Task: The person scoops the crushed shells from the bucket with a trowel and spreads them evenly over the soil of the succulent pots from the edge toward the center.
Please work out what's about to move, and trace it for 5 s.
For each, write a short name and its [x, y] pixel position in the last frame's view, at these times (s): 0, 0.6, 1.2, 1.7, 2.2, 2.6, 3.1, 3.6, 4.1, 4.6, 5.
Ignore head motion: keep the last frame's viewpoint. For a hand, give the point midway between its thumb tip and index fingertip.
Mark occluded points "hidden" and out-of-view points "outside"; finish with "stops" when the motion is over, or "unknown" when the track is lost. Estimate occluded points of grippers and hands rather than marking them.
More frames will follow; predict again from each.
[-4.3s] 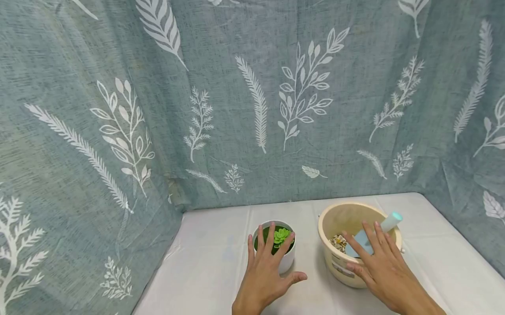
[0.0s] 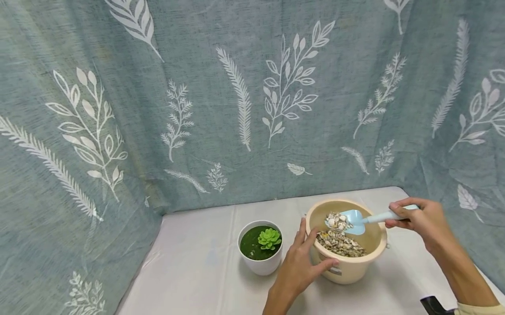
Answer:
light blue trowel: [367, 220] [309, 222] [283, 230] [279, 229] [278, 229] [318, 212] [366, 220] [355, 227] [346, 233] [344, 230] [352, 228]
left hand: [316, 239] [251, 238] [246, 242] [244, 244] [243, 244] [246, 243] [298, 236] [314, 239] stops
right hand: [372, 204] [314, 203] [284, 213] [276, 219] [273, 226] [325, 202] [362, 207] [337, 215] [338, 216] [341, 215] [355, 215]

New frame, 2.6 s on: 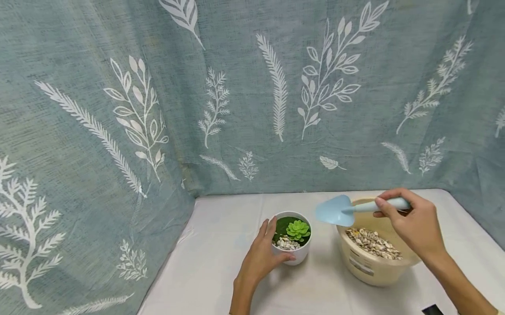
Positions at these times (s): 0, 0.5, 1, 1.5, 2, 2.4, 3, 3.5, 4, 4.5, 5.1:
light blue trowel: [355, 209] [407, 222] [393, 228] [382, 233] [379, 230] [388, 229] [399, 223] [352, 217] [308, 221] [296, 221] [297, 210]
left hand: [275, 232] [330, 231] [346, 236] [348, 237] [346, 237] [346, 237] [345, 238] [296, 228] [268, 232] stops
right hand: [363, 199] [404, 208] [373, 214] [374, 215] [377, 215] [394, 215] [407, 209] [356, 204] [308, 208] [290, 210] [294, 206]

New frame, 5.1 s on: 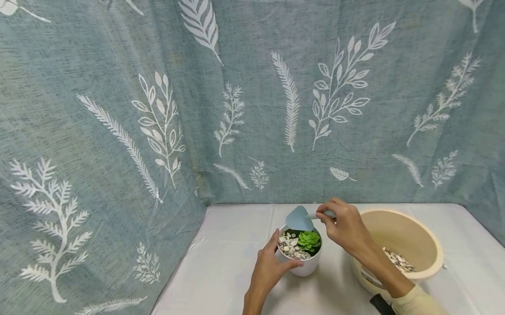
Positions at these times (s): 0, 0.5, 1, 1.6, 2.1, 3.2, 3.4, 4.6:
light blue trowel: [309, 217] [349, 217] [416, 220] [400, 241] [401, 248] [406, 240] [412, 240] [331, 217]
left hand: [278, 240] [295, 236] [355, 238] [362, 246] [362, 247] [362, 247] [361, 246] [281, 234]
right hand: [306, 213] [354, 208] [412, 213] [390, 239] [389, 232] [410, 223] [415, 223] [334, 201]

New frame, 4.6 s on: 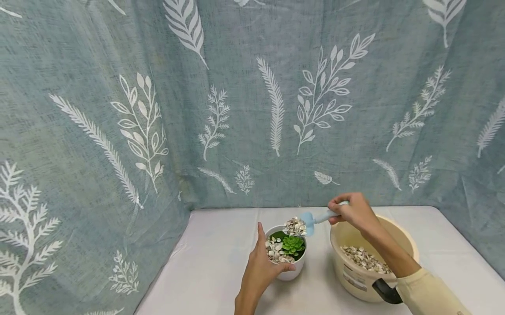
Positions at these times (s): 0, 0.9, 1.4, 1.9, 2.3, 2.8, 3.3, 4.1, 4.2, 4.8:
light blue trowel: [315, 220] [301, 220] [304, 217] [339, 215] [405, 229] [384, 247] [377, 245] [390, 234] [384, 230] [319, 221]
left hand: [265, 238] [266, 240] [266, 241] [272, 238] [326, 236] [342, 247] [343, 248] [340, 246] [333, 244] [270, 243]
right hand: [317, 204] [293, 206] [297, 204] [340, 200] [395, 216] [369, 232] [369, 230] [396, 219] [390, 216] [319, 205]

